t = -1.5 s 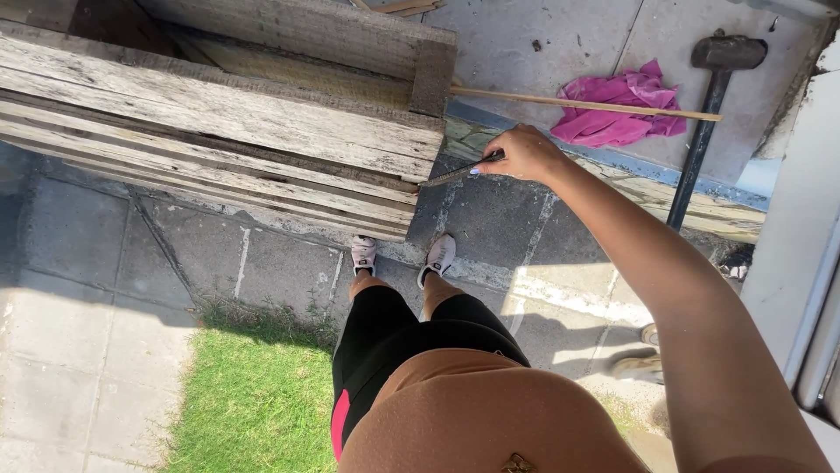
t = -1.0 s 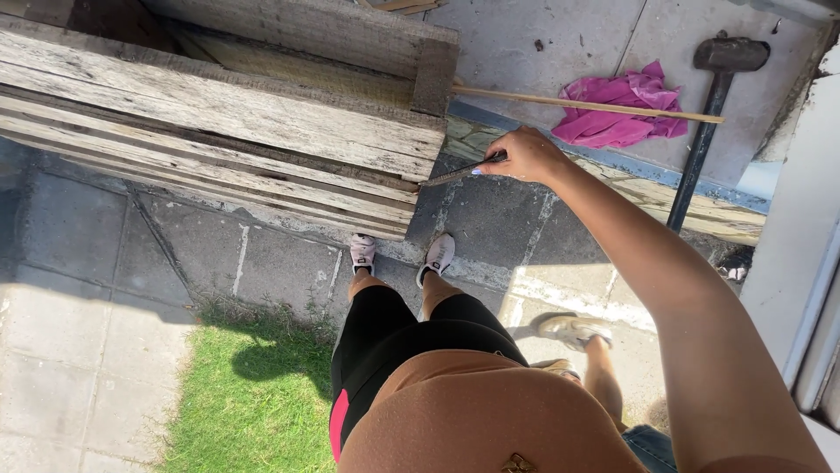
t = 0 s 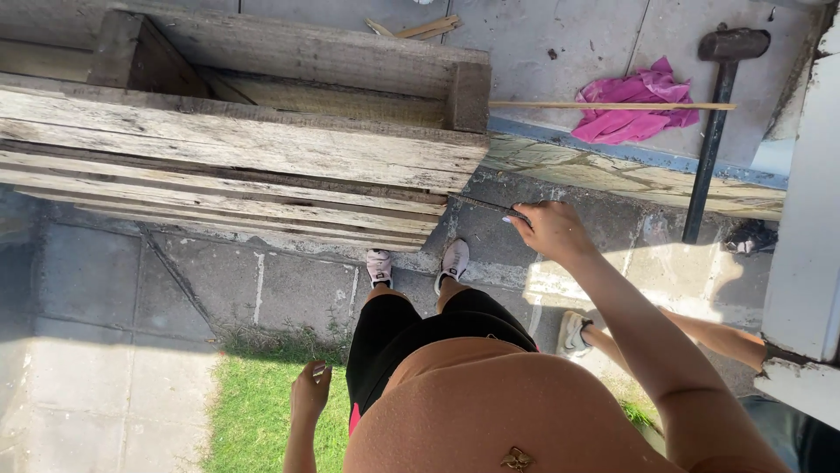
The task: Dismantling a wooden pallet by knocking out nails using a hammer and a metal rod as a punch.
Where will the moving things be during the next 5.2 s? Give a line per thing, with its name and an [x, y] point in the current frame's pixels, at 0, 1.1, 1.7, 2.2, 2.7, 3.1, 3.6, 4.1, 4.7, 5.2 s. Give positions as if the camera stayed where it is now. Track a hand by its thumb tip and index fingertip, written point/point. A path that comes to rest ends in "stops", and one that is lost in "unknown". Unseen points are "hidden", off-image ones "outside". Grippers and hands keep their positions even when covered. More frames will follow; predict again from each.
metal rod: [491, 206] [492, 207] [507, 174] [495, 171] [485, 209] [483, 220] [486, 208] [491, 208] [478, 204] [483, 187]
left hand: [329, 369]/[326, 363] [365, 118]/[334, 83] [362, 99]/[350, 86] [362, 99]/[351, 87] [363, 79]/[334, 70] [349, 59]/[313, 57] [350, 74]/[332, 71] [343, 82]/[329, 82] [348, 84]/[330, 87] [348, 86]/[334, 94]
right hand: [511, 220]/[514, 209] [512, 203]/[508, 200] [533, 125]/[513, 143] [536, 109]/[517, 133] [499, 219]/[512, 218] [498, 235]/[497, 226] [506, 217]/[504, 207] [518, 221]/[519, 222] [498, 212]/[504, 214] [498, 189]/[494, 180]

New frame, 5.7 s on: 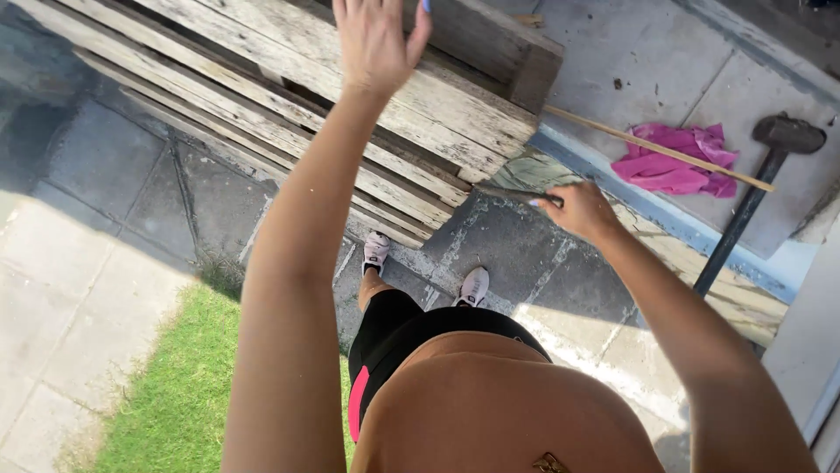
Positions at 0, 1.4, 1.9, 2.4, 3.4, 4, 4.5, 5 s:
metal rod: [520, 196] [285, 90] [255, 85] [268, 91] [244, 95] [250, 91] [277, 91] [274, 109]
black-handled sledgehammer: [752, 200] [752, 200] [752, 200] [752, 200] [741, 209] [758, 211] [658, 363] [269, 200]
right hand: [537, 201]/[543, 193] [297, 96]/[301, 87] [273, 81]/[273, 74] [254, 110]/[271, 79] [714, 219]/[759, 232] [747, 210]/[758, 222] [764, 305]/[712, 332] [333, 214]/[306, 239]

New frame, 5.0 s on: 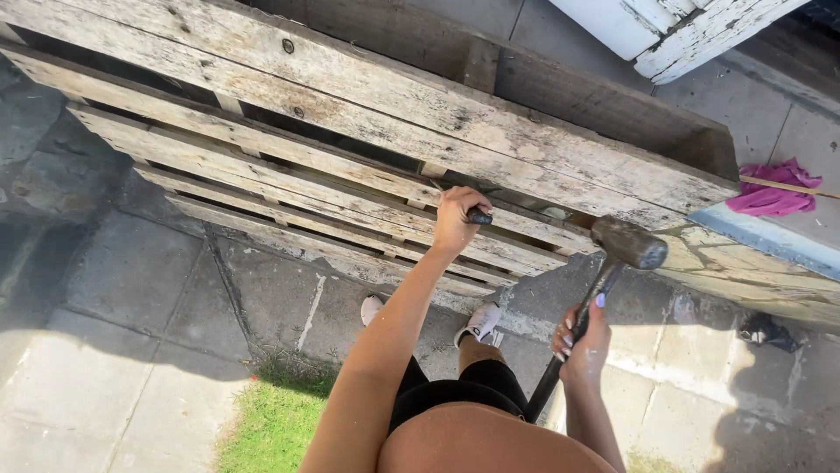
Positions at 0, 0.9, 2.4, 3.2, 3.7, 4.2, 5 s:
metal rod: [466, 209] [473, 186] [477, 186] [475, 180] [475, 177] [478, 187] [456, 214]
black-handled sledgehammer: [592, 300] [530, 246] [538, 243] [533, 231] [568, 230] [503, 237] [544, 260]
left hand: [488, 204]/[495, 207] [493, 199]/[503, 194] [495, 199]/[500, 188] [491, 190]/[495, 185] [494, 191]/[497, 187] [495, 193]/[498, 188] [478, 216]/[475, 231]
right hand: [601, 296]/[576, 323] [557, 254]/[534, 290] [566, 239]/[535, 283] [564, 225]/[535, 274] [587, 230]/[549, 274] [550, 232]/[517, 275] [576, 270]/[554, 319]

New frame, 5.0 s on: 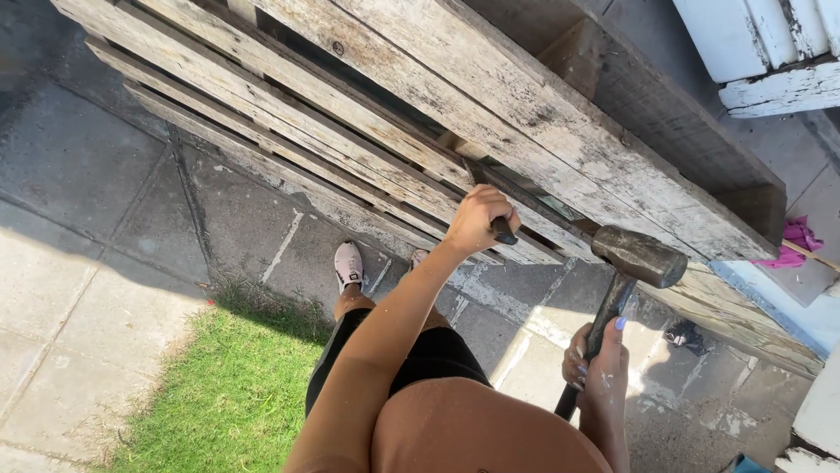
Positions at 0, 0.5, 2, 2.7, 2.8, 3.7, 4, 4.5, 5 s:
metal rod: [491, 208] [514, 159] [521, 161] [519, 167] [517, 163] [526, 168] [520, 161] [519, 172] [483, 207]
black-handled sledgehammer: [609, 313] [615, 328] [601, 260] [575, 255] [592, 259] [657, 280] [598, 254] [583, 273] [613, 301]
left hand: [514, 216]/[507, 232] [532, 171]/[530, 178] [538, 180]/[531, 186] [539, 175]/[531, 185] [536, 178]/[531, 186] [548, 179]/[538, 183] [543, 183]/[535, 182] [536, 187]/[529, 189] [507, 216]/[500, 228]
right hand: [621, 317]/[582, 357] [629, 334]/[585, 373] [616, 264]/[578, 304] [591, 249]/[557, 290] [610, 266]/[577, 302] [666, 279]/[606, 306] [615, 255]/[575, 301] [600, 270]/[561, 312] [630, 306]/[589, 347]

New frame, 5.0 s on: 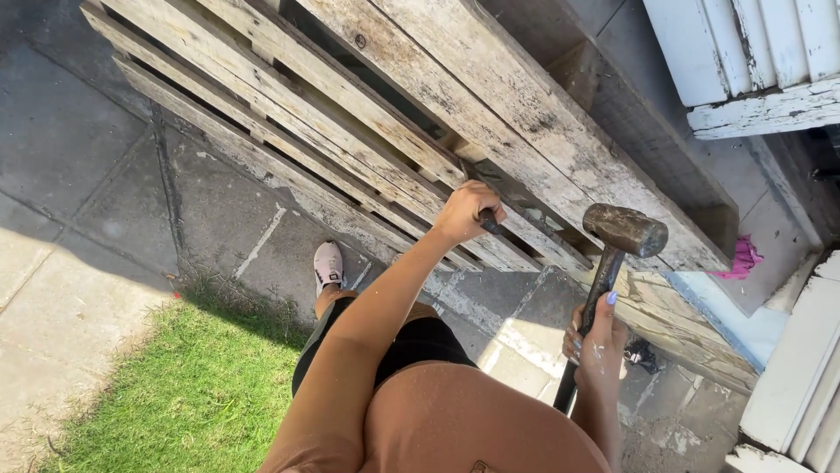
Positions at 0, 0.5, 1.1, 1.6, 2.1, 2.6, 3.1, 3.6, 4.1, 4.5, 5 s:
metal rod: [479, 204] [479, 192] [448, 134] [488, 149] [483, 145] stops
black-handled sledgehammer: [600, 289] [567, 350] [579, 331] [589, 298] [569, 278] [535, 278] [600, 295] [557, 234] [559, 222] [551, 221] [516, 210]
left hand: [501, 214]/[495, 224] [496, 199]/[491, 206] [477, 137]/[469, 153] [502, 154]/[490, 171] [501, 150]/[486, 166] [497, 147]/[482, 163] [497, 151]/[482, 165] [503, 152]/[486, 163] [496, 150]/[480, 160] [493, 153]/[477, 157] [494, 154]/[484, 159]
right hand: [616, 293]/[577, 332] [577, 356]/[542, 390] [589, 337]/[557, 371] [599, 301]/[569, 338] [580, 283]/[547, 322] [545, 286]/[508, 325] [601, 288]/[554, 317] [553, 232]/[519, 272] [560, 216]/[522, 257] [548, 221]/[512, 261] [525, 213]/[499, 254]

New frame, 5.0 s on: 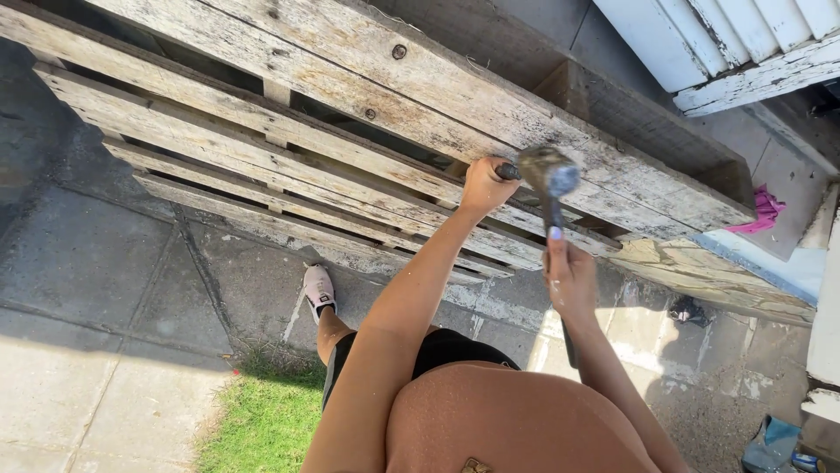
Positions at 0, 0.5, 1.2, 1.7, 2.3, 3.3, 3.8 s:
black-handled sledgehammer: [554, 230] [542, 222] [604, 217] [571, 221] [541, 216] [548, 217] [593, 233]
left hand: [512, 179]/[506, 187] [517, 171]/[502, 185] [516, 169]/[505, 183] [516, 165]/[503, 179] [510, 172]/[501, 181] [514, 170]/[512, 162] [485, 183]/[485, 157]
right hand: [564, 231]/[549, 271] [547, 226]/[538, 271] [601, 220]/[572, 268] [574, 219]/[556, 264] [551, 217]/[544, 261] [557, 221]/[550, 268] [598, 232]/[586, 274]

